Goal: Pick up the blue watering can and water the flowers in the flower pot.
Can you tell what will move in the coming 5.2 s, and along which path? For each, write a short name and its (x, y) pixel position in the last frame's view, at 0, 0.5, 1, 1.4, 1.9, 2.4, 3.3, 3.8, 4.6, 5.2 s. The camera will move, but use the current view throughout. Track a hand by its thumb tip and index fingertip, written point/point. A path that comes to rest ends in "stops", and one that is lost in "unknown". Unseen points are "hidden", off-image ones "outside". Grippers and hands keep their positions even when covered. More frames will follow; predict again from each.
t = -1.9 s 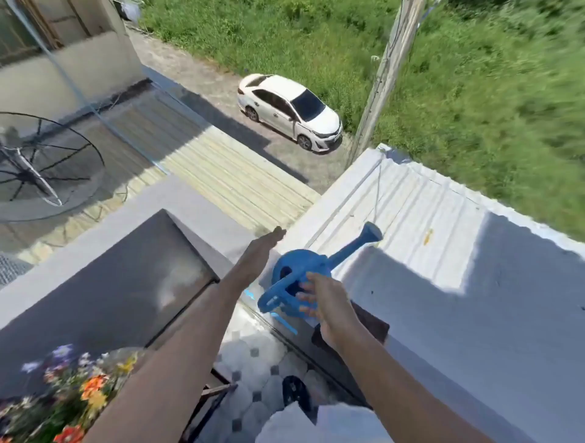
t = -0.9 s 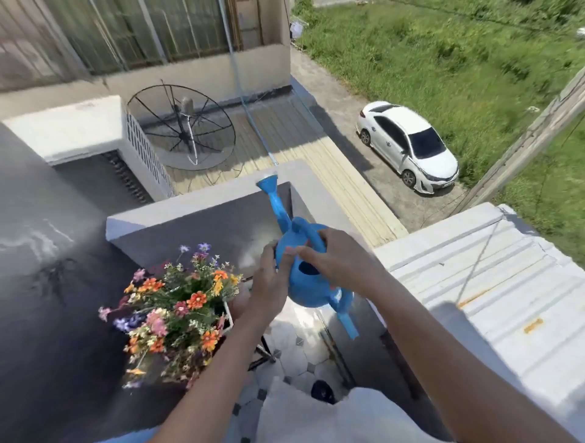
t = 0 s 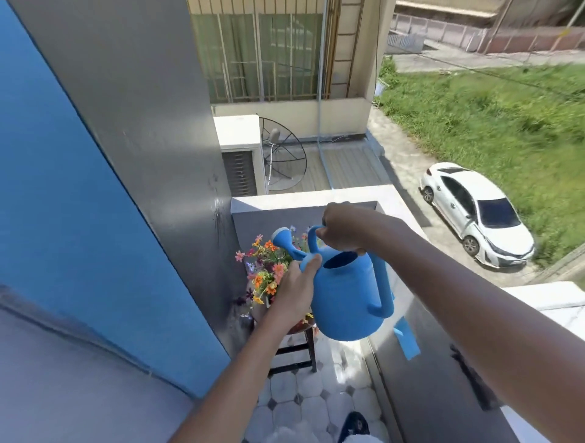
blue watering can: (346, 294) (340, 305) (379, 300) (385, 278) (368, 269) (342, 295) (377, 340) (396, 356) (362, 332) (398, 329)
left hand: (317, 253)/(319, 270) (312, 259)/(318, 278) (353, 256)/(353, 279) (362, 238)/(362, 263) (341, 233)/(344, 256) (308, 250)/(313, 274) (346, 283)/(348, 306) (362, 301)/(364, 323) (328, 281)/(331, 302) (371, 275)/(369, 299)
right hand: (325, 226)/(334, 228) (313, 235)/(325, 240) (355, 231)/(368, 238) (362, 219)/(375, 229) (339, 213)/(353, 220) (310, 226)/(327, 236) (350, 258)/(365, 270) (362, 274)/(376, 284) (328, 254)/(343, 258) (371, 253)/(382, 263)

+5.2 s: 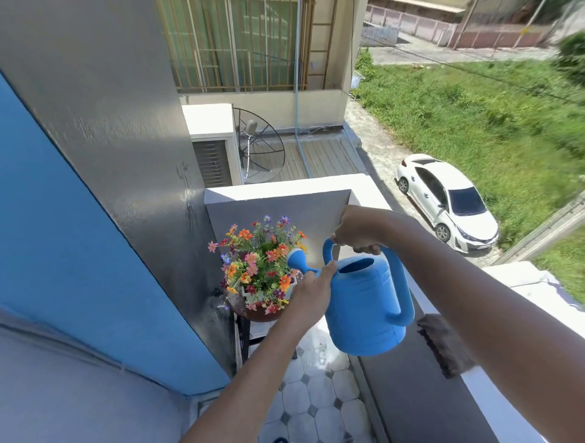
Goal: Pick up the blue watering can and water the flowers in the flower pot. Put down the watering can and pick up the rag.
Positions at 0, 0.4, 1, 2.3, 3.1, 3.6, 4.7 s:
blue watering can: (363, 305) (334, 296) (348, 300) (416, 246) (419, 251) stops
brown rag: (446, 345) (446, 345) (446, 345) (446, 345) (446, 345) (449, 350) (322, 283)
left hand: (337, 255)/(338, 280) (303, 249)/(306, 273) (320, 252)/(323, 276) (416, 224)/(413, 237) (468, 213)/(465, 213) (462, 322)/(454, 304) (311, 257)/(315, 247)
right hand: (338, 235)/(350, 244) (304, 224)/(320, 233) (324, 231)/(339, 242) (425, 231)/(424, 232) (467, 253)/(464, 255) (475, 344)/(487, 349) (342, 269)/(336, 268)

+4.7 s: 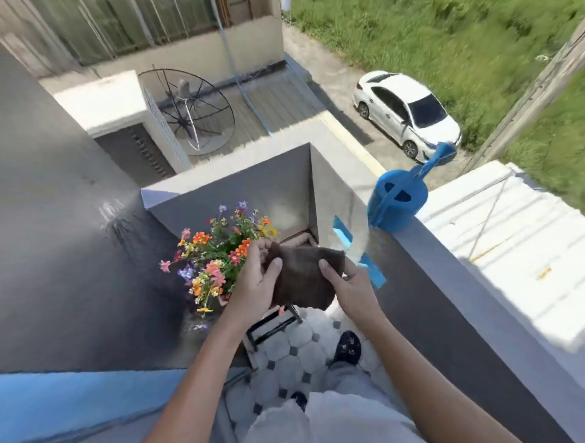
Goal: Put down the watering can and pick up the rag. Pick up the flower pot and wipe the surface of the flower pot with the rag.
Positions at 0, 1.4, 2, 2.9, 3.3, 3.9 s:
white flower pot with colorful flowers: (222, 260) (229, 278) (220, 268) (220, 206) (219, 202) (220, 213)
brown rag: (303, 276) (319, 256) (303, 247) (288, 196) (282, 206) (286, 202)
left hand: (280, 258)/(281, 246) (267, 269)/(276, 267) (252, 271)/(259, 266) (263, 213)/(268, 212) (263, 211)/(271, 211) (271, 218)/(277, 217)
right hand: (321, 260)/(314, 260) (313, 242)/(315, 239) (304, 238)/(298, 236) (291, 190)/(284, 178) (284, 178)/(275, 169) (290, 191)/(282, 182)

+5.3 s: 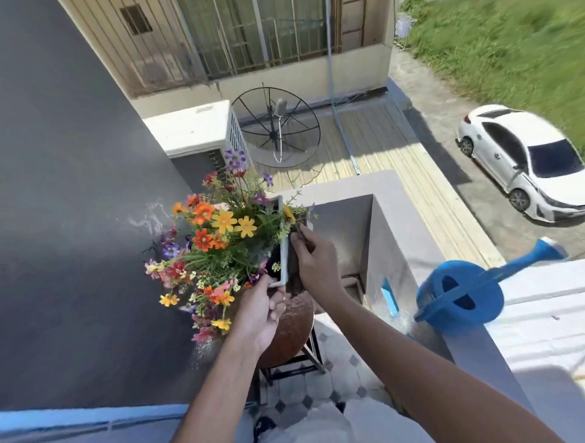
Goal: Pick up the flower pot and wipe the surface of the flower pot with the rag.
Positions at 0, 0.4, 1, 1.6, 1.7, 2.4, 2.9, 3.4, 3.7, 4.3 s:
white flower pot with colorful flowers: (236, 248) (241, 230) (258, 226) (266, 213) (258, 216) (237, 219) (211, 219) (209, 216) (228, 221) (226, 213)
brown rag: (296, 256) (315, 224) (323, 256) (309, 261) (309, 262) (307, 218) (273, 249) (270, 247) (297, 236) (290, 219)
left hand: (275, 279)/(281, 283) (239, 272)/(250, 275) (233, 254)/(234, 267) (264, 268)/(277, 284) (275, 251)/(289, 280) (250, 261)/(261, 271) (243, 260)/(248, 266) (240, 259)/(250, 264) (248, 268)/(254, 274) (240, 270)/(251, 278)
right hand: (294, 236)/(289, 235) (317, 205)/(310, 205) (308, 234)/(315, 229) (304, 235)/(307, 232) (297, 238)/(298, 231) (306, 209)/(304, 212) (265, 233)/(264, 217) (263, 228)/(259, 216) (295, 213)/(293, 213) (288, 196)/(281, 188)

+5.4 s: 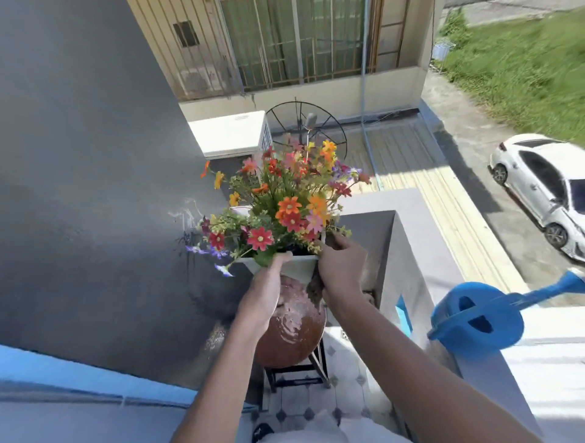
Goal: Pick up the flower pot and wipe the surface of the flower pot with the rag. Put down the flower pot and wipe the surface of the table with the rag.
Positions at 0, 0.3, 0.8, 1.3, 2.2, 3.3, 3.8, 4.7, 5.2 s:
white flower pot with colorful flowers: (282, 217) (279, 214) (270, 213) (268, 219) (234, 215) (228, 217) (228, 223) (238, 231) (238, 231)
brown rag: (317, 283) (324, 251) (340, 228) (319, 245) (241, 334) (245, 332) (281, 280) (277, 324) (316, 298)
left hand: (286, 256)/(297, 277) (282, 252)/(295, 270) (278, 264)/(290, 270) (270, 260)/(276, 270) (228, 249)/(239, 248) (224, 239)/(230, 237) (226, 245)/(233, 243) (236, 252)/(243, 252) (236, 253)/(244, 252)
right hand: (315, 240)/(314, 243) (302, 253)/(306, 264) (333, 236)/(336, 210) (323, 230)/(316, 214) (248, 344)/(241, 331) (242, 344)/(232, 335) (273, 288)/(268, 278) (269, 328)/(264, 318) (315, 304)/(317, 306)

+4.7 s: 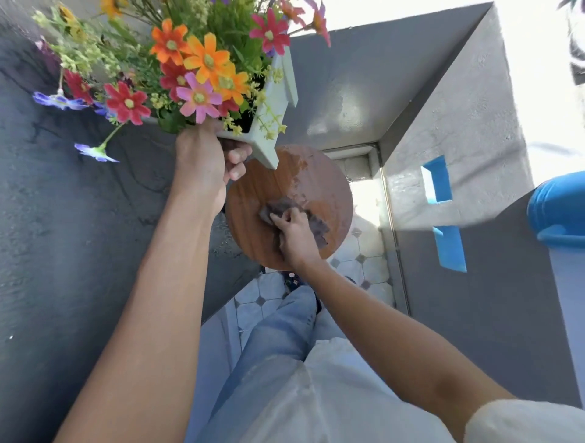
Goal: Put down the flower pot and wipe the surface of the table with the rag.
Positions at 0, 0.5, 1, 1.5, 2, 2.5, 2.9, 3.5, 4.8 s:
white flower pot with colorful flowers: (208, 78) (210, 76) (198, 74) (196, 82) (177, 69) (175, 53) (175, 63) (208, 101) (287, 195)
brown rag: (292, 222) (344, 181) (328, 208) (265, 226) (294, 172) (225, 217) (254, 180) (286, 219) (390, 266)
left hand: (216, 130)/(235, 132) (218, 132)/(238, 131) (207, 136)/(233, 137) (205, 135)/(227, 140) (192, 127)/(208, 128) (180, 100)/(188, 96) (188, 115)/(192, 108) (218, 157)/(234, 153) (315, 237)/(337, 245)
right hand: (283, 230)/(272, 215) (343, 189)/(347, 192) (356, 197)/(343, 179) (266, 244)/(254, 223) (297, 180)/(302, 163) (232, 221)/(226, 206) (260, 192)/(263, 179) (295, 229)/(291, 216) (397, 259)/(389, 259)

